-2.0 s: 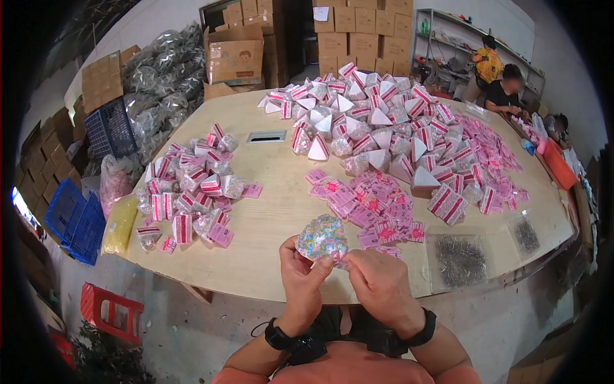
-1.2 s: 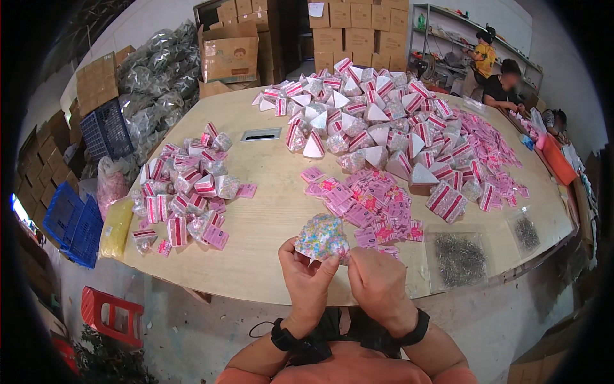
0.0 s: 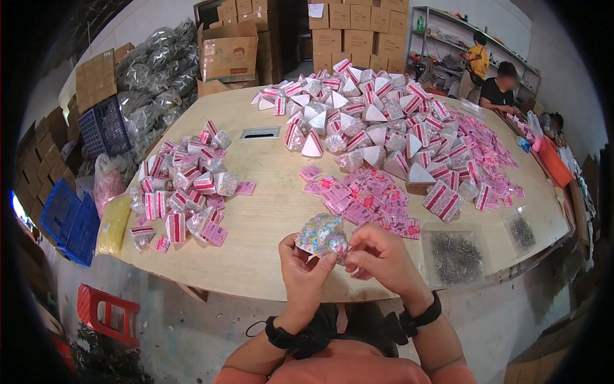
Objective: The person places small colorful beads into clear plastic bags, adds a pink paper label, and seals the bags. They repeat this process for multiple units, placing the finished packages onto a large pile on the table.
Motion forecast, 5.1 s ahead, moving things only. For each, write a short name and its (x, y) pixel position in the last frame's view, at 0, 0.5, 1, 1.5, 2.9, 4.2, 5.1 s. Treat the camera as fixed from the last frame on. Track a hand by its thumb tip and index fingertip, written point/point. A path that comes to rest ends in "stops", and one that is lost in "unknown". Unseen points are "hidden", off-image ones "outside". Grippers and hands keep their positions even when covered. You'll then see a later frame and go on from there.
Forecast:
wedge-shaped bead package with pink stripe: (321, 237) (266, 222) (195, 204) (210, 200) stops
small metal safety pin: hidden hidden hidden hidden (405, 271) (375, 247) (370, 248)
left hand: (335, 254)/(305, 234) (266, 219)/(258, 214) (216, 202)/(206, 187) (291, 250)/(286, 232) (395, 264)/(390, 268) (370, 247)/(369, 249) (366, 247)/(362, 246)
right hand: (352, 254)/(352, 247) (426, 256)/(425, 256) (452, 260)/(455, 258) (459, 249)/(460, 249) (412, 266)/(410, 267) (383, 248)/(386, 248) (377, 256)/(373, 240)

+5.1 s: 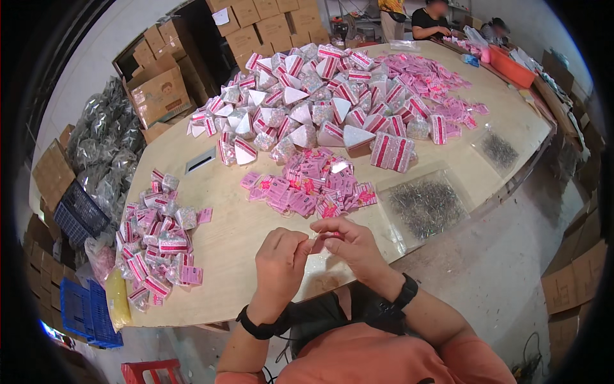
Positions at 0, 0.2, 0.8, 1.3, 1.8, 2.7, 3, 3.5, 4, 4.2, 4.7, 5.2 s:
pink paper tag: (319, 244) (323, 256) (345, 287) (334, 278) (338, 288) (334, 288) hidden hidden hidden hidden (390, 275) (379, 275)
small metal safety pin: (314, 237) (316, 241) (314, 251) (313, 260) hidden hidden (311, 262) (309, 259) (312, 262) hidden hidden hidden
left hand: (307, 239)/(302, 239) (313, 243)/(306, 245) (329, 286)/(329, 248) (312, 264)/(306, 263) (307, 255)/(304, 263) (311, 261)/(306, 268) (307, 256)/(301, 265) (305, 254)/(303, 263) (306, 258)/(306, 266) (327, 268)/(326, 266) (312, 210)/(317, 202) (286, 157)/(272, 143)
right hand: (325, 242)/(316, 227) (321, 240)/(315, 234) (318, 260)/(318, 267) (316, 259)/(315, 256) (321, 278)/(312, 258) (315, 271)/(317, 269) (310, 267)/(312, 262) (311, 263)/(314, 259) (316, 270)/(319, 264) (357, 249)/(355, 243) (370, 240)/(365, 240) (356, 253)/(350, 253)

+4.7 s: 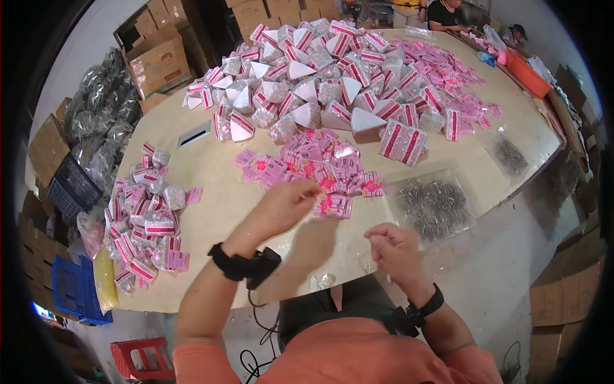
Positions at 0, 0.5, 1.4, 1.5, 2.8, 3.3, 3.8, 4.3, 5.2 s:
wedge-shaped bead package with pink stripe: (283, 130) (278, 130) (247, 164) (251, 171) (271, 234) stops
pink paper tag: (390, 278) (377, 276) (376, 271) (375, 269) hidden hidden hidden hidden hidden
left hand: (311, 199)/(317, 190) (286, 136)/(272, 120) (221, 158)/(246, 150) (220, 169)/(245, 159) (240, 248)/(258, 223) (238, 252)/(261, 226) (239, 256)/(259, 228) (245, 256)/(261, 228) (258, 254)/(262, 228)
right hand: (372, 239)/(367, 238) (355, 250)/(348, 249) (354, 237)/(347, 238) (354, 236)/(347, 237) (297, 260)/(285, 245) (297, 258)/(287, 246) (299, 259)/(291, 247) (300, 258)/(292, 245) (302, 245)/(299, 238)

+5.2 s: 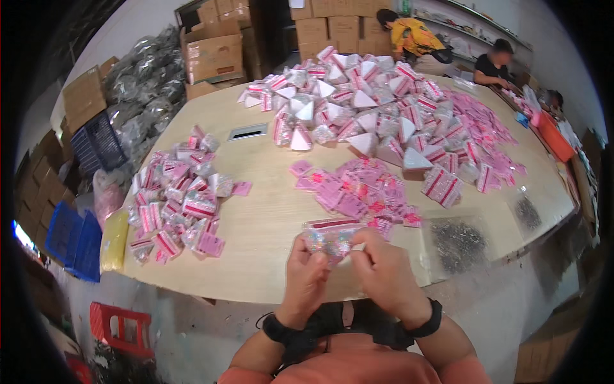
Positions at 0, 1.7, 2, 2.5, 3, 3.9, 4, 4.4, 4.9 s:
wedge-shaped bead package with pink stripe: (332, 239) (185, 175) stops
pink paper tag: hidden hidden hidden (353, 205) (352, 203) (355, 223) (357, 226) (353, 230) (353, 236)
pink paper tag: hidden hidden hidden hidden hidden (351, 233) (352, 236) (348, 241) (351, 247)
left hand: (322, 252)/(322, 231) (280, 241)/(281, 230) (307, 248)/(310, 237) (341, 203)/(336, 195) (347, 189)/(340, 194) (353, 205)/(349, 215) (353, 208)/(349, 217) (347, 212)/(344, 220) (350, 217)/(347, 226)
right hand: (361, 252)/(359, 245) (460, 234)/(462, 231) (466, 230)/(465, 233) (464, 232)/(463, 232) (460, 234)/(459, 236) (458, 237)/(461, 235) (457, 238)/(461, 235) (456, 241)/(460, 240) (460, 241)/(462, 240)

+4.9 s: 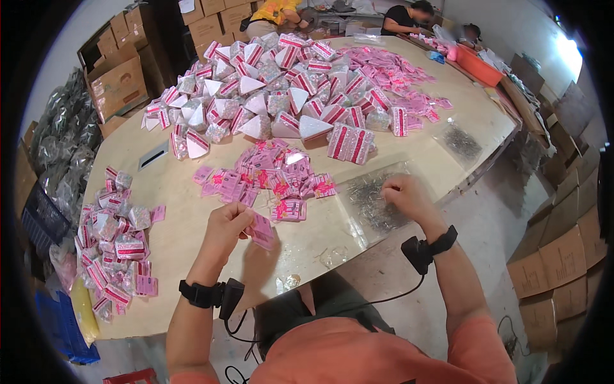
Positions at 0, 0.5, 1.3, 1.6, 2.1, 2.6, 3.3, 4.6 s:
pink paper tag: (261, 228) (264, 230) (269, 235) (265, 226) (272, 244) (275, 224) (274, 213) (287, 239)
pink paper tag: (263, 240) (265, 241) (270, 243) (263, 241) (267, 255) (266, 235) (263, 223) (254, 217)
small metal safety pin: hidden (392, 189) (391, 192) (359, 200) hidden hidden (318, 196) (277, 225)
left hand: (251, 211)/(251, 220) (254, 214)/(254, 222) (257, 219)/(257, 228) (251, 221)/(253, 229) (243, 226)/(249, 233) (243, 203)/(250, 205) (263, 189)/(267, 191) (269, 231)/(270, 228)
right hand: (385, 193)/(387, 191) (395, 184)/(395, 189) (394, 184)/(392, 187) (362, 196)/(362, 195) (292, 232)/(291, 231) (298, 227)/(300, 225) (320, 202)/(323, 201) (285, 221)/(289, 220)

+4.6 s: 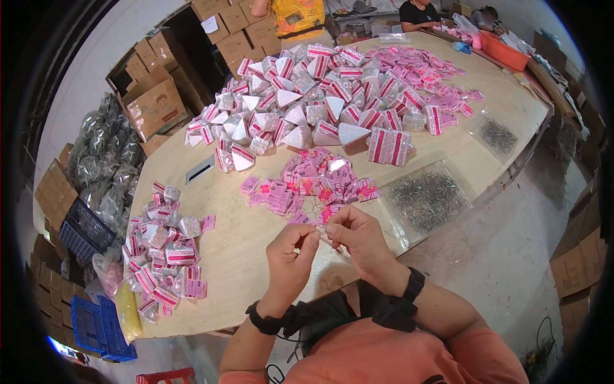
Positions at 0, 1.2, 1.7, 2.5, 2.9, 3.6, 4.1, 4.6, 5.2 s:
wedge-shaped bead package with pink stripe: (353, 137) (353, 137) (353, 137) (353, 137) (353, 137) (353, 137) (353, 136) (278, 186) (273, 240)
pink paper tag: (331, 242) (343, 286) (357, 296) hidden hidden (372, 278) (381, 283) (379, 277) (367, 279)
small metal safety pin: (321, 229) (321, 259) (326, 251) (328, 256) (324, 252) hidden hidden hidden hidden
left hand: (314, 235)/(315, 233) (321, 262)/(318, 244) (325, 254)/(319, 259) (324, 253)/(322, 258) (318, 247)/(319, 254) (337, 144)/(332, 139) (352, 148)/(348, 125) (254, 187)/(273, 173) (247, 246)/(269, 228)
right hand: (328, 226)/(332, 224) (326, 255)/(329, 262) (328, 262)/(322, 250) (332, 260)/(334, 257) (336, 261)/(335, 257) (348, 247)/(344, 248) (356, 262)/(349, 264) (358, 253)/(352, 253) (339, 250)/(334, 248)

